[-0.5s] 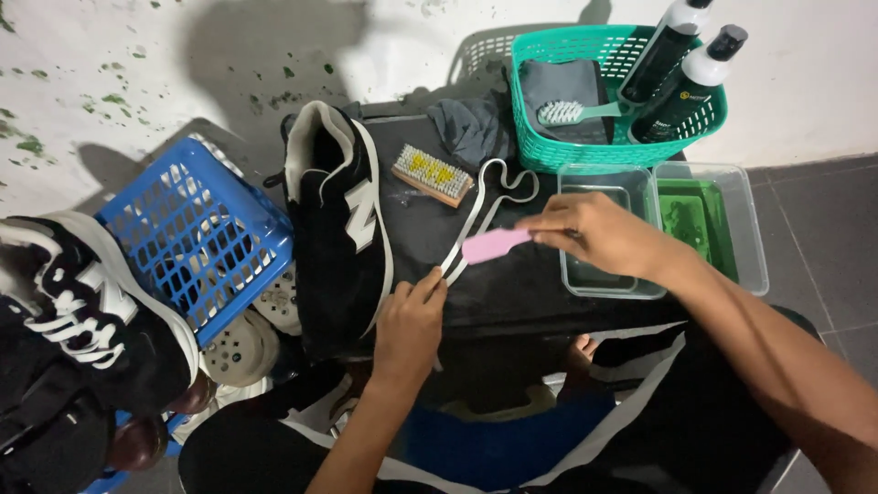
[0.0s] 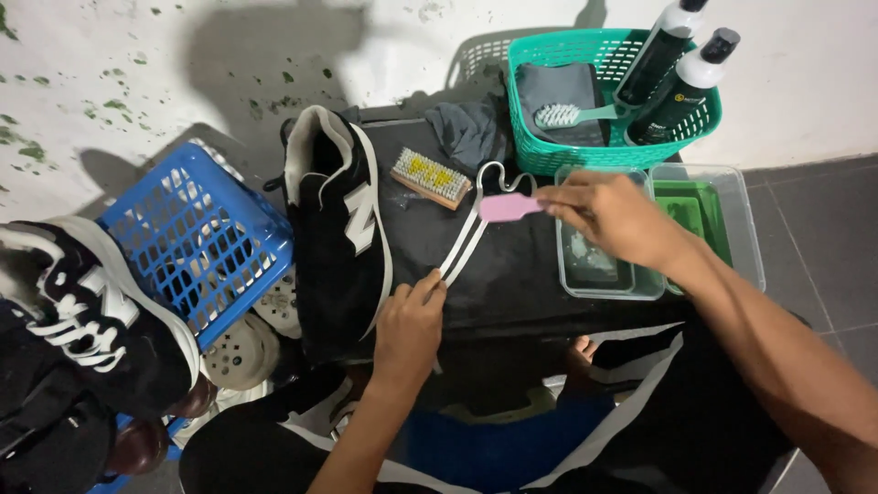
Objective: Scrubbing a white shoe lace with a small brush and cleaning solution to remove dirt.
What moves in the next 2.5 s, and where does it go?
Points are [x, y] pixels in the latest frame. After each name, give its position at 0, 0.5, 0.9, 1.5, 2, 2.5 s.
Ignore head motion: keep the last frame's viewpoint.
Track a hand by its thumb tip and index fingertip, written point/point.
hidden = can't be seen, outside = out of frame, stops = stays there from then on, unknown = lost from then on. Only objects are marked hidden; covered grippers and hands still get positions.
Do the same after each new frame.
small pink brush: [514, 207] [486, 239] [497, 221] [478, 251] [511, 197] [485, 256]
right hand: [546, 208]/[533, 201] [520, 234]/[506, 228] [530, 226]/[527, 219] [510, 253]/[510, 251] [540, 206]/[535, 195] [514, 251]/[505, 247]

